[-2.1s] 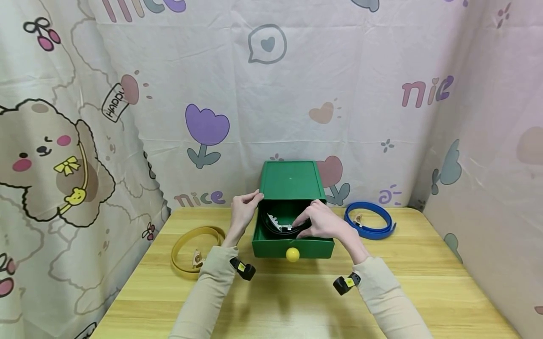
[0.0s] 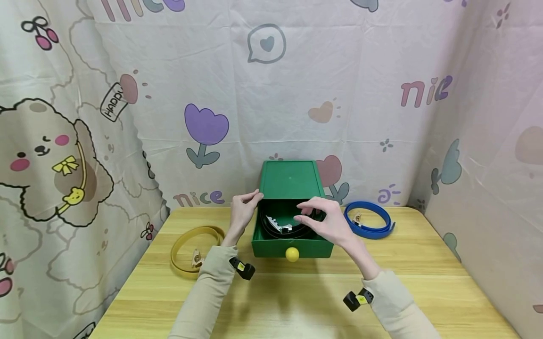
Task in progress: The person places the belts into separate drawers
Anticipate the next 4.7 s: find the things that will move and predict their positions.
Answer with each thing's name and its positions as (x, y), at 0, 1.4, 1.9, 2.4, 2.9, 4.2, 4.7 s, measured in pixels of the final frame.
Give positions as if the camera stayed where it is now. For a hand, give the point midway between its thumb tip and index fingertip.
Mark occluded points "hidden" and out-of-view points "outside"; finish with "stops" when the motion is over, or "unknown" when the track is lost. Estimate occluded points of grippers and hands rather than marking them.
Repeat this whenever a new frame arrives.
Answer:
green drawer with yellow knob: (292, 234) (293, 235) (292, 235) (292, 235) (292, 232) (292, 226) (292, 224)
right hand: (292, 216) (285, 260) (285, 260) (285, 261) (286, 256) (285, 246) (285, 243)

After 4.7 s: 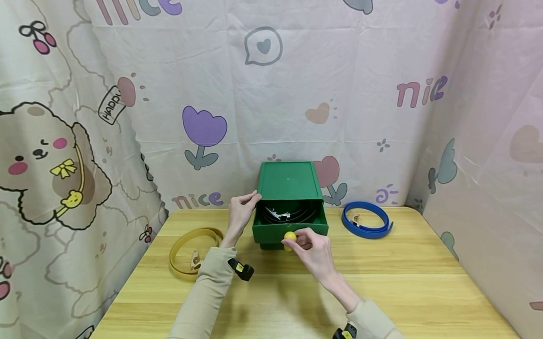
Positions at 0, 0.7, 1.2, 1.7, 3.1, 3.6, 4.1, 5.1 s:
green drawer with yellow knob: (290, 224) (290, 221) (290, 218) (290, 216) (289, 211) stops
right hand: (283, 243) (283, 238) (284, 234) (283, 230) (282, 220) (282, 218) stops

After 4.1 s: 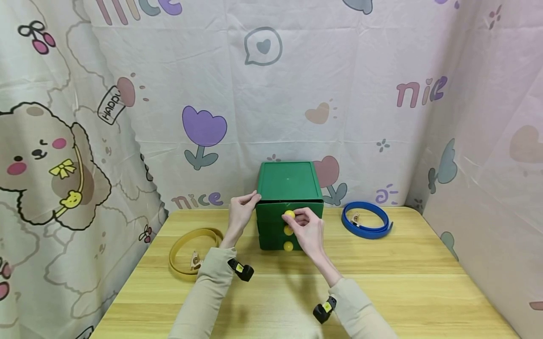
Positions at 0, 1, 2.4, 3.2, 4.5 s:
right hand: (283, 218) (282, 215) (282, 213) (282, 213) (283, 233)

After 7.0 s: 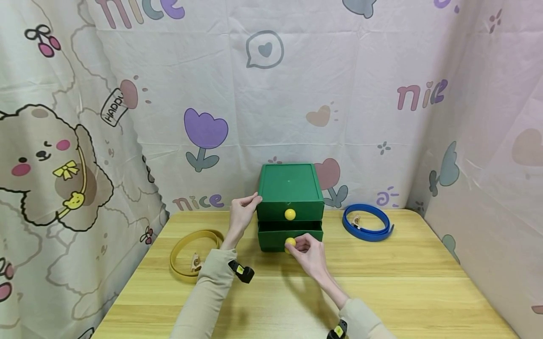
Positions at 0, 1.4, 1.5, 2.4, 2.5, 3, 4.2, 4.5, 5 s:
green drawer with yellow knob: (290, 235) (291, 240) (291, 241) (290, 245) (290, 245) (291, 247) (291, 251) stops
right hand: (284, 247) (284, 259) (284, 260) (284, 267) (284, 269) (286, 272) (286, 282) stops

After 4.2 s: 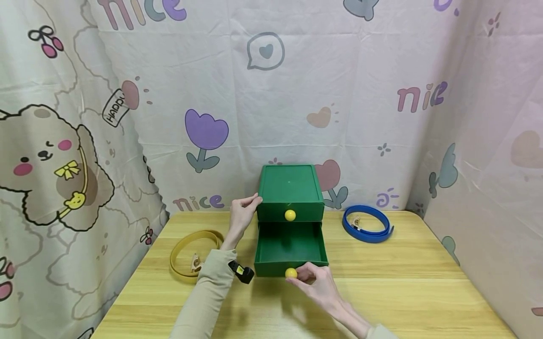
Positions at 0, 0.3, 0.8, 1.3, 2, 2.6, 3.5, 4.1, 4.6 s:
right hand: (286, 282) (287, 285) (287, 287) (287, 289) (286, 292) (289, 291) (294, 288) (302, 279) (318, 266)

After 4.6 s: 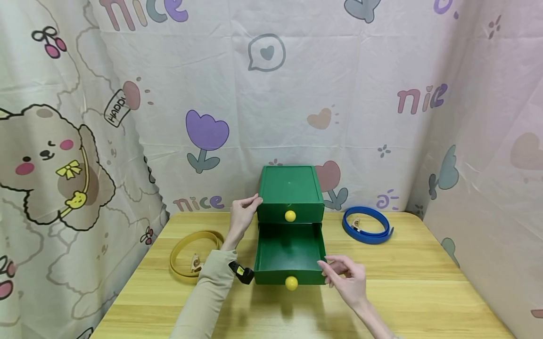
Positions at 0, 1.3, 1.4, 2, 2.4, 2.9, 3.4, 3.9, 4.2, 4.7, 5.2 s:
blue belt: (367, 225) (367, 225) (367, 225) (367, 225) (367, 225) (361, 232) stops
right hand: (318, 267) (358, 241) (359, 240) (358, 235) (358, 238) (356, 246) stops

